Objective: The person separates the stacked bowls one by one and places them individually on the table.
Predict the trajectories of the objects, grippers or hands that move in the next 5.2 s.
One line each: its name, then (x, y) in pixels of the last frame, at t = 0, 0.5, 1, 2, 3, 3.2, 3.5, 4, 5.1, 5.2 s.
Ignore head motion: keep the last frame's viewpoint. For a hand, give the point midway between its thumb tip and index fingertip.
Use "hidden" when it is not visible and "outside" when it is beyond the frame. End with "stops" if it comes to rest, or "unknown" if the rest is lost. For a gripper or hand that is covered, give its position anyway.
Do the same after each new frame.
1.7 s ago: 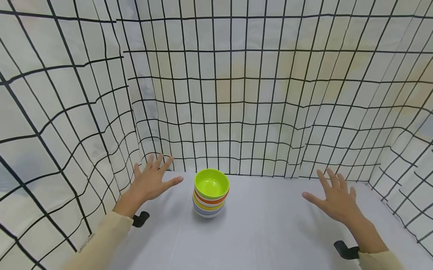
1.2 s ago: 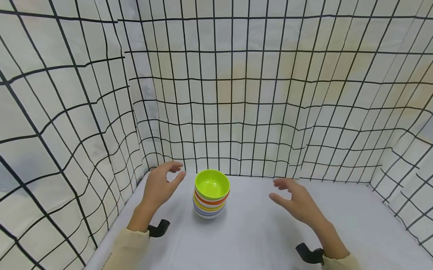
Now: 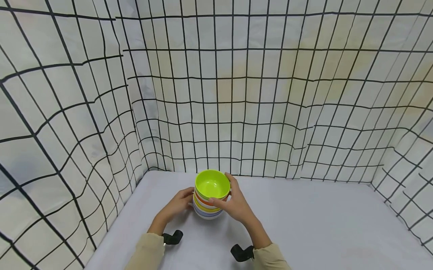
lime green bowl: (212, 185) (212, 185) (212, 185) (212, 185) (214, 183) (215, 181) (219, 177) (232, 175) (275, 184) (280, 184)
left hand: (190, 191) (193, 202) (199, 203) stops
right hand: (210, 184) (208, 183) (208, 183) (206, 182) (206, 181) (209, 179) (213, 177) (225, 175) (268, 183) (273, 183)

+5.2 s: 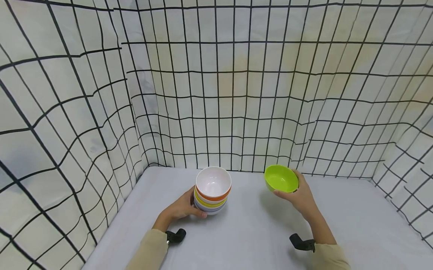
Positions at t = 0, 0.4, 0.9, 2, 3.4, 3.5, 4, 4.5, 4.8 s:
lime green bowl: (281, 180) (296, 182) (304, 187) (310, 190) stops
right hand: (274, 179) (289, 181) (298, 186) (304, 190) (305, 188) (306, 188) (306, 188) (312, 183) (310, 179)

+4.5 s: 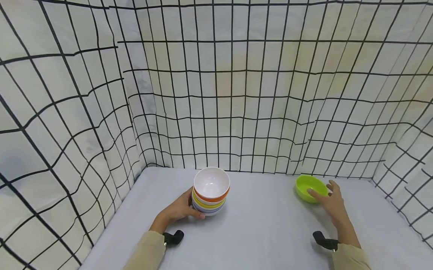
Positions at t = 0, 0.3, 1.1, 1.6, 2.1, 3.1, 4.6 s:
right hand: (311, 184) (309, 179) (287, 169) (248, 175) (218, 176) (206, 182) (205, 182)

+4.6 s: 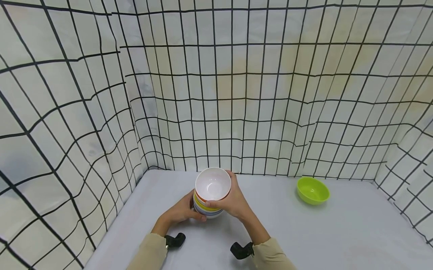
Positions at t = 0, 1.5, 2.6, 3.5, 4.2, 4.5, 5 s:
white bowl: (213, 184) (212, 185) (226, 172) (253, 168) (268, 180) (271, 182) (273, 183)
right hand: (206, 184) (219, 180) (234, 171) (258, 168) (273, 178) (275, 180) (277, 182)

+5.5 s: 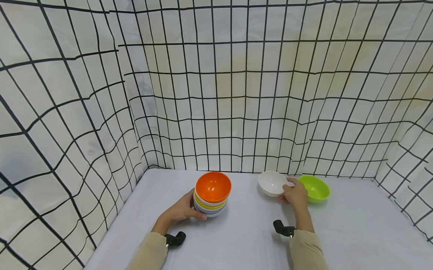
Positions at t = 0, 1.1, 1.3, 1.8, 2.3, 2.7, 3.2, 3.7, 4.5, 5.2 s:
orange bowl: (213, 187) (213, 187) (213, 187) (213, 187) (213, 187) (213, 188) (213, 187) (213, 188) (214, 187) (221, 179)
right hand: (278, 182) (283, 180) (279, 174) (248, 165) (217, 176) (211, 183) (209, 185) (208, 185) (209, 184) (217, 177)

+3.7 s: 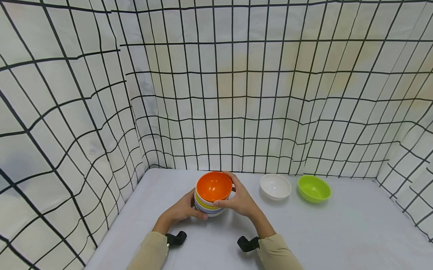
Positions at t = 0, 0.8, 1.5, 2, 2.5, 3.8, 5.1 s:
orange bowl: (214, 187) (215, 186) (223, 178) (230, 174) (236, 172) (240, 181) (239, 183)
stack of white, yellow and lavender bowls: (212, 207) (212, 206) (211, 199) stops
right hand: (209, 185) (210, 184) (218, 177) (225, 173) (230, 172) (234, 180) (232, 184)

